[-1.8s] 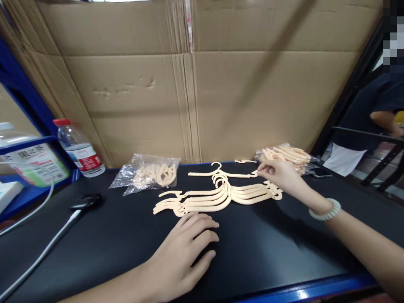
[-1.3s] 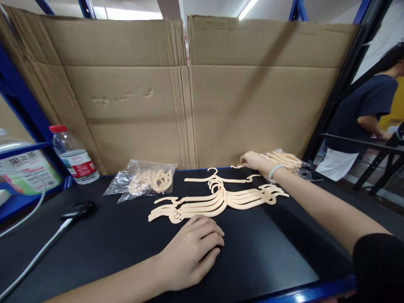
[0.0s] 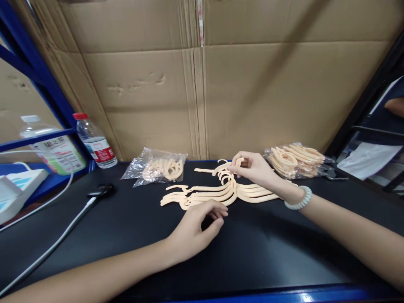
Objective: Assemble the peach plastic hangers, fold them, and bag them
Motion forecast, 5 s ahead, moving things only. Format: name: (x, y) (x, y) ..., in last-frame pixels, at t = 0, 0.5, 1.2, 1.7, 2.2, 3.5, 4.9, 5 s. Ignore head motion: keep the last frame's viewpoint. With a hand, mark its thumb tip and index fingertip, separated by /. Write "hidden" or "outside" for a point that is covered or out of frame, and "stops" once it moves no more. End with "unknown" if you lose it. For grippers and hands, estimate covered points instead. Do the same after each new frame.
peach folding plastic hanger: (218, 170) (218, 170) (223, 165) (237, 160) (242, 180) (248, 186) (244, 196) (243, 196)
small peach hanger end piece: (227, 166) (202, 195) (187, 187) (169, 182) (174, 185) (176, 185) (173, 192) (172, 191)
left hand: (223, 221)/(229, 214) (212, 197)/(213, 204) (211, 192)/(204, 199) (192, 185)/(189, 188) (191, 192)/(188, 196) (192, 196)/(190, 199) (194, 204)/(183, 204) (194, 204)/(182, 203)
right hand: (229, 169)/(233, 169) (215, 196)/(213, 208) (235, 169)/(236, 172) (252, 172)/(246, 170) (259, 187)/(255, 185) (261, 190)/(259, 191) (258, 200)/(253, 199) (257, 200)/(253, 198)

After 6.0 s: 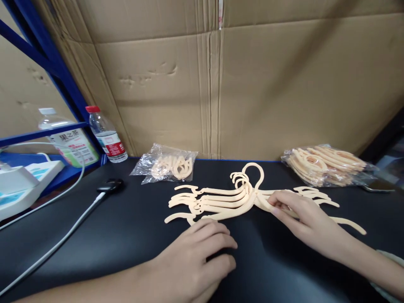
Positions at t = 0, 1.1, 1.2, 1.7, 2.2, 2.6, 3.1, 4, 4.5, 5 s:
peach folding plastic hanger: (254, 197) (249, 187) (248, 185) (243, 181) stops
peach folding plastic hanger: (247, 195) (247, 180) (246, 179) (243, 176) stops
peach folding plastic hanger: (246, 189) (246, 177) (245, 175) (241, 172) stops
peach folding plastic hanger: (245, 185) (244, 173) (243, 172) (239, 169) stops
small peach hanger end piece: (183, 216) (183, 200) (183, 198) (182, 191) (181, 189) (182, 193) stops
left hand: (224, 272)/(255, 277) (228, 228)/(230, 197) (230, 228)/(229, 196) (228, 223)/(225, 189) unknown
right hand: (271, 204)/(274, 214) (254, 198)/(256, 178) (253, 195)/(255, 176) (250, 190)/(250, 171) (254, 191)/(247, 173) (257, 191)/(250, 178) (266, 195)/(259, 192) (277, 198)/(266, 190) unknown

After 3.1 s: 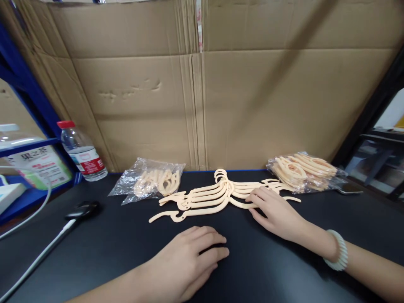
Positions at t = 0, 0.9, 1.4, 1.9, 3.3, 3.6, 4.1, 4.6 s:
peach folding plastic hanger: (228, 196) (228, 196) (228, 196) (228, 196) (230, 199) (226, 192) (223, 189) (230, 249)
small peach hanger end piece: (168, 214) (168, 214) (168, 214) (168, 214) (192, 215) (191, 211) (190, 208) hidden
left hand: (214, 266)/(234, 257) (213, 259)/(228, 245) (213, 256)/(229, 245) (212, 256)/(228, 244) (205, 216)/(209, 215) (204, 212)/(206, 211) (202, 209)/(201, 206) (215, 222)/(209, 218)
right hand: (254, 208)/(247, 205) (264, 211)/(254, 202) unknown

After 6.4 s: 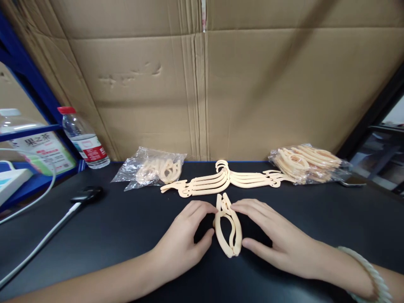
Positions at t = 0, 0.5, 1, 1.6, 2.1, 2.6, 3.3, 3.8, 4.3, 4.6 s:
peach folding plastic hanger: (229, 181) (229, 181) (229, 181) (229, 181) (229, 181) (229, 181) (228, 181) (230, 181) (245, 155) (245, 157)
left hand: (211, 230)/(222, 217) (209, 228)/(221, 216) (207, 225)/(218, 214) (205, 216)/(213, 216) (206, 215)/(213, 218) (202, 212)/(206, 214) (203, 213)/(208, 217) (202, 212)/(207, 216) (201, 208)/(204, 203) (199, 202)/(190, 182)
right hand: (245, 248)/(229, 209) (250, 239)/(230, 223) (249, 240)/(229, 221) (250, 239)/(231, 225) (251, 239)/(231, 226) (266, 186)/(258, 182) (260, 189)/(254, 186) (259, 188)/(259, 190) (270, 174)/(267, 173) (272, 175)/(266, 173)

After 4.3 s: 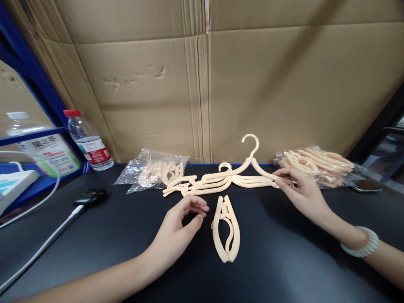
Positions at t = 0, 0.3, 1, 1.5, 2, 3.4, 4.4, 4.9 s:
peach folding plastic hanger: (251, 159) (251, 162) (228, 181) (228, 180) (234, 194) (237, 226) (251, 225) (261, 232)
left hand: (204, 214)/(207, 208) (201, 208)/(192, 185) (205, 205)/(209, 197) (207, 205)/(209, 199) (204, 203)/(201, 191) (225, 233)/(225, 218) (223, 242)/(233, 215) (226, 272)/(239, 256)
right hand: (276, 179)/(273, 177) (279, 179)/(273, 177) (273, 191)/(261, 185) (275, 187)/(267, 182) (272, 187)/(265, 180) (259, 260)/(236, 228) (262, 238)/(240, 225) (257, 229)/(251, 223)

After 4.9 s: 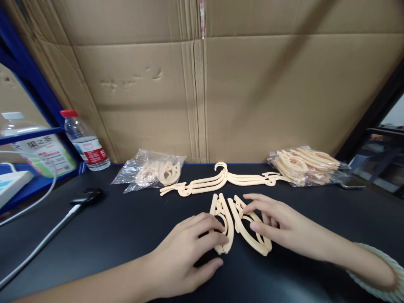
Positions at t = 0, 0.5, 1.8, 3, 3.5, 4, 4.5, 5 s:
peach folding plastic hanger: (222, 225) (219, 217) stops
peach folding plastic hanger: (252, 226) (246, 220) (243, 215) stops
peach folding plastic hanger: (227, 178) (227, 178) (227, 178) (228, 169) (241, 152) (225, 166) (223, 170) (224, 170)
left hand: (220, 262)/(232, 248) (212, 244)/(228, 237) (197, 211)/(205, 210) (193, 210)/(205, 212) (192, 198)/(192, 181) (194, 201)/(192, 174) (193, 196)/(199, 183) (193, 198)/(200, 186)
right hand: (249, 223)/(244, 219) (251, 247)/(238, 220) (272, 182)/(260, 179) (262, 181)/(261, 183) (274, 171)/(272, 172) (270, 179)/(265, 178) (269, 180)/(263, 176) (272, 179)/(261, 174)

